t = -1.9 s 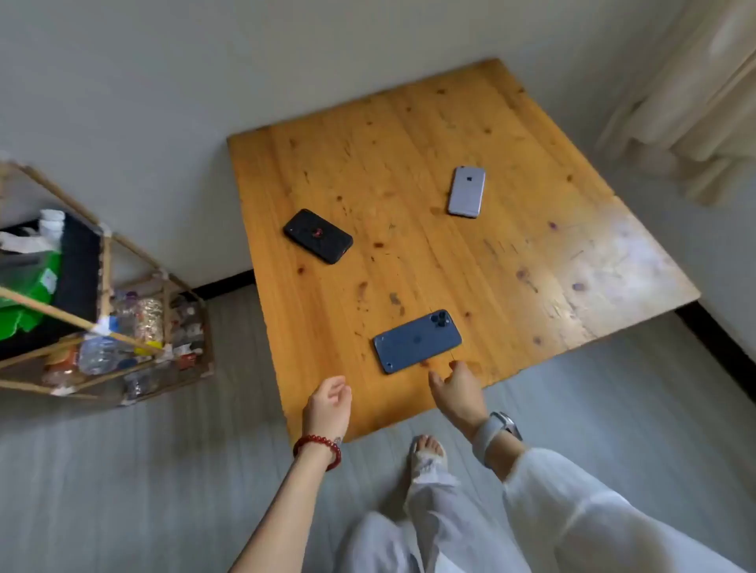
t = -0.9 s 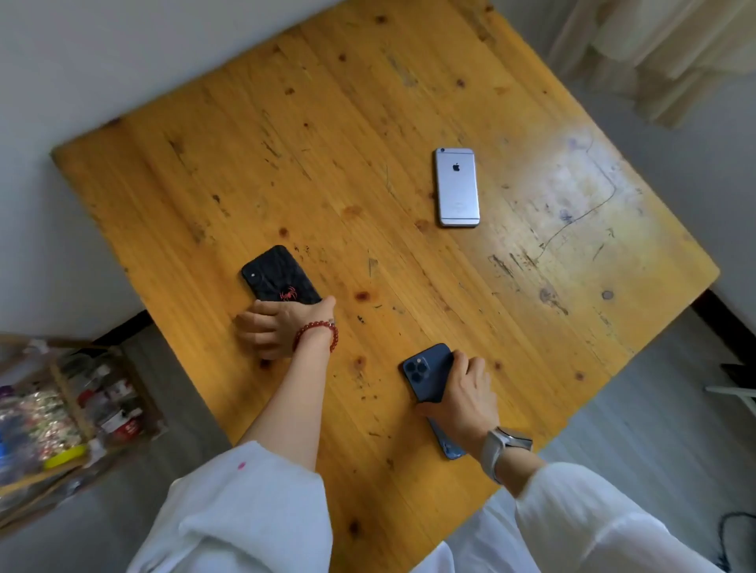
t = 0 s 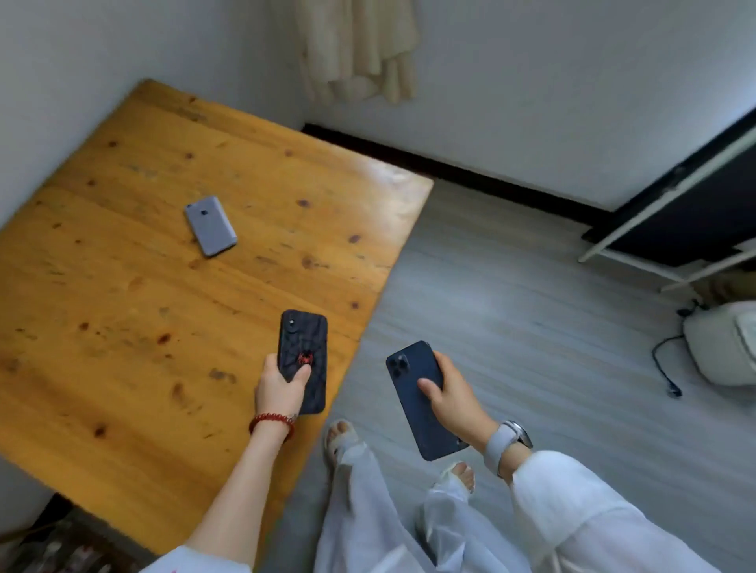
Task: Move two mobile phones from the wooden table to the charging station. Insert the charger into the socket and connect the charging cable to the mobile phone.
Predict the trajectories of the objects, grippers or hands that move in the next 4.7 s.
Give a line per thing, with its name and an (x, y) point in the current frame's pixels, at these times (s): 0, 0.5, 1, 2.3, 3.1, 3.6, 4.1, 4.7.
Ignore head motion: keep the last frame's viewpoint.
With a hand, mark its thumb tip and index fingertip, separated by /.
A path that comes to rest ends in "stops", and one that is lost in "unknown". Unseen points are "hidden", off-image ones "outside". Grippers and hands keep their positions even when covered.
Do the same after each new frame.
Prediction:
blue smartphone: (426, 401) outside outside hidden hidden hidden hidden hidden
black phone with spider case: (302, 360) outside outside hidden hidden hidden hidden hidden
left hand: (307, 362)/(291, 355) outside outside unknown
right hand: (423, 378)/(424, 354) outside outside unknown

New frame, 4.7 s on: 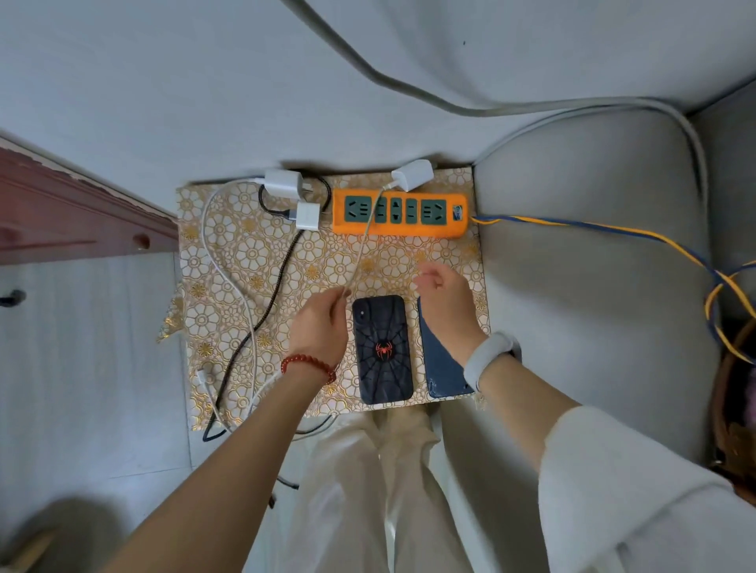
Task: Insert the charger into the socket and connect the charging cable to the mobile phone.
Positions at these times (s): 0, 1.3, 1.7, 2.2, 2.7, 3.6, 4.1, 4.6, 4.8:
white charger plug: (412, 175) (442, 207) (446, 208) (447, 208) (448, 211) (427, 210) stops
white charging cable: (343, 295) (367, 322) (364, 317) (364, 314) (365, 313) (343, 308) (334, 308) (326, 334) (307, 387)
left hand: (340, 294)/(345, 287) (366, 320)/(369, 321) (361, 314)/(364, 314) (361, 312)/(362, 312) (361, 311)/(364, 312) (335, 307)/(341, 309) (328, 305)/(333, 309) (328, 329)/(326, 326) (314, 384)/(318, 384)
right hand: (426, 272)/(419, 261) (472, 189)/(463, 195) (481, 190)/(463, 194) (477, 192)/(462, 198) (477, 194)/(463, 199) (434, 195)/(438, 198) (438, 200)/(440, 200) (436, 200)/(441, 197) (436, 231)/(446, 217)

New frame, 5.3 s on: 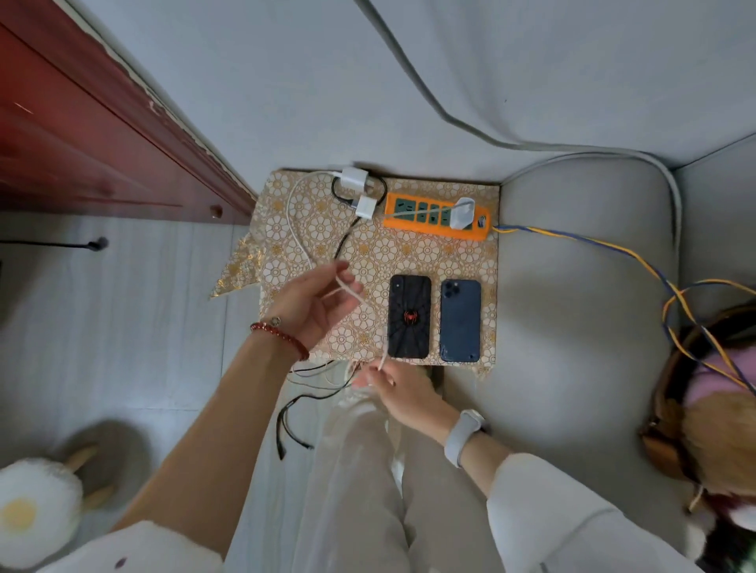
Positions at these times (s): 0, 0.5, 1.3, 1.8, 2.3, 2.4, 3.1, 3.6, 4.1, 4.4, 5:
blue smartphone: (461, 320) (461, 320) (461, 320) (461, 320) (459, 319) (460, 320) (441, 317) (432, 285) (440, 280) (445, 282) (468, 316)
white charging cable: (360, 298) (417, 304) (382, 388) (405, 407) (357, 363) (358, 363) (368, 356) (362, 348) (359, 345) (357, 345) (364, 353)
left hand: (337, 265)/(350, 267) (403, 348)/(421, 361) (364, 353)/(380, 361) (383, 374)/(364, 396) (453, 327)/(449, 322) (450, 327)/(452, 326) (428, 314)/(437, 312) (419, 287)/(423, 278) (424, 284)/(434, 277) (428, 288)/(437, 282) (448, 318)/(453, 302)
right hand: (366, 365)/(356, 374) (476, 279)/(453, 281) (490, 349)/(488, 337) (498, 356)/(489, 355) (491, 332)/(480, 328) (492, 333)/(480, 327) (498, 326)/(479, 333) (475, 329)/(473, 350) (471, 325)/(459, 341) (472, 327)/(463, 351) (510, 336)/(497, 334)

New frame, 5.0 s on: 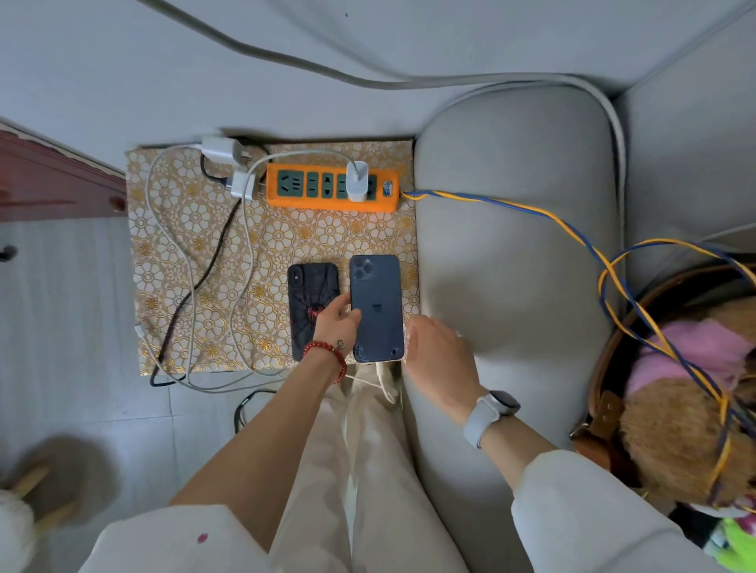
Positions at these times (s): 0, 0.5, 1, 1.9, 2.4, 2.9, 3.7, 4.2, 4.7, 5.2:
blue smartphone: (377, 307) (393, 301) stops
white charger plug: (221, 149) (221, 149) (221, 149) (221, 149) (221, 149) (217, 164) (335, 163) (336, 173) (336, 174) (328, 178)
white charging cable: (250, 366) (250, 366) (247, 255) (426, 286) (412, 316) stops
white charging cable: (191, 287) (191, 287) (191, 287) (191, 287) (197, 280) (196, 277) (200, 221) (210, 190) (218, 187) (211, 189)
left hand: (356, 311)/(364, 290) (368, 318)/(368, 293) (257, 254)/(233, 225) (295, 299)/(303, 289) (187, 189)/(171, 139) (183, 170)/(200, 169) (188, 211)/(195, 218) (200, 176)/(214, 184) (212, 176)/(225, 185) (198, 177)/(213, 184)
right hand: (419, 330)/(408, 327) (421, 355)/(412, 348) (377, 313)/(367, 293) (421, 285)/(433, 246) (329, 238)/(315, 186) (280, 215)/(279, 163) (325, 178)/(314, 150) (329, 193)/(327, 154) (327, 195)/(331, 158) (322, 190)/(322, 162)

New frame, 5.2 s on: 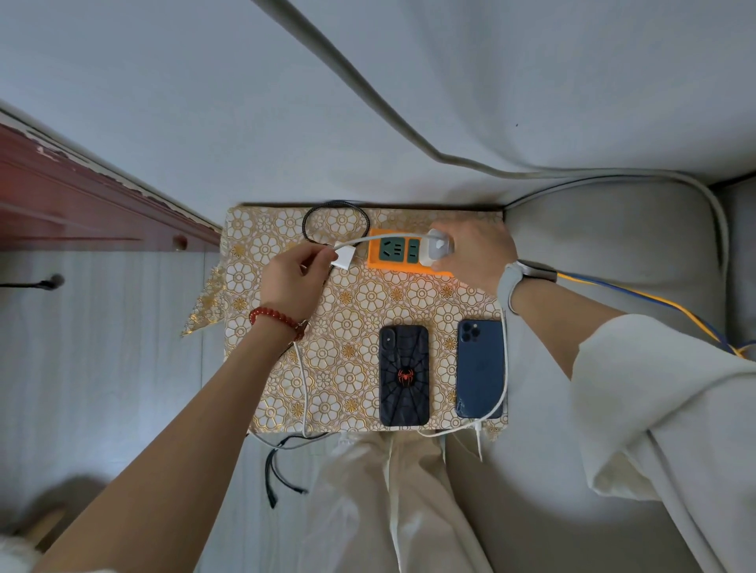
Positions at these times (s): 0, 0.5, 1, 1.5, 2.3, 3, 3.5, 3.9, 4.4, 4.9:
white charging cable: (325, 254) (324, 264) (317, 384) (415, 404) (375, 503) outside (435, 570) outside outside (418, 570)
left hand: (327, 248)/(336, 253) (331, 261)/(336, 267) (316, 379)/(324, 385) (309, 332)/(327, 324) (317, 517)/(341, 517) (334, 547)/(290, 515) outside outside (402, 511)/(421, 523) outside
right hand: (431, 260)/(430, 233) (431, 261)/(432, 238) (418, 373)/(404, 351) (383, 408)/(370, 427) (474, 507)/(464, 511) (497, 545)/(484, 540) (488, 541)/(461, 531) (542, 433)/(534, 454) outside (478, 430)/(463, 437)

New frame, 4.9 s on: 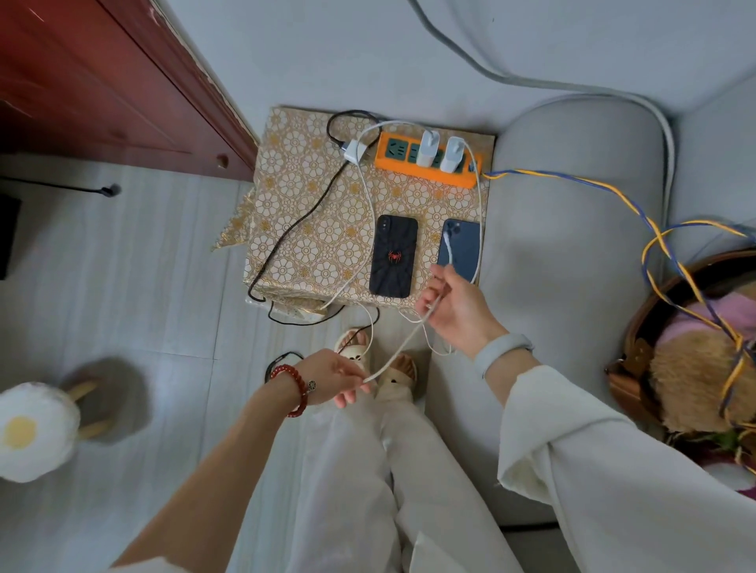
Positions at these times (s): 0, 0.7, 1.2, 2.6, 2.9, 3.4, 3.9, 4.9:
black phone with spider case: (393, 256) (394, 256) (398, 262) (380, 225) (398, 242) (415, 250) stops
white charging cable: (380, 371) (400, 325) (413, 312) (394, 282) (404, 295) (417, 302) (371, 249) (371, 249)
left hand: (361, 376)/(370, 389) (375, 272)/(372, 264) (386, 265)/(386, 267) (371, 242)/(374, 239) (387, 258)/(389, 256) (402, 266)/(403, 263) (401, 267)/(400, 261) (305, 276)/(295, 253)
right hand: (441, 267)/(428, 268) (425, 271)/(417, 267) (435, 273)/(427, 271) (398, 268)/(385, 284) (408, 288)/(393, 302) (420, 294)/(405, 308) (459, 297)/(453, 288) (380, 273)/(374, 258)

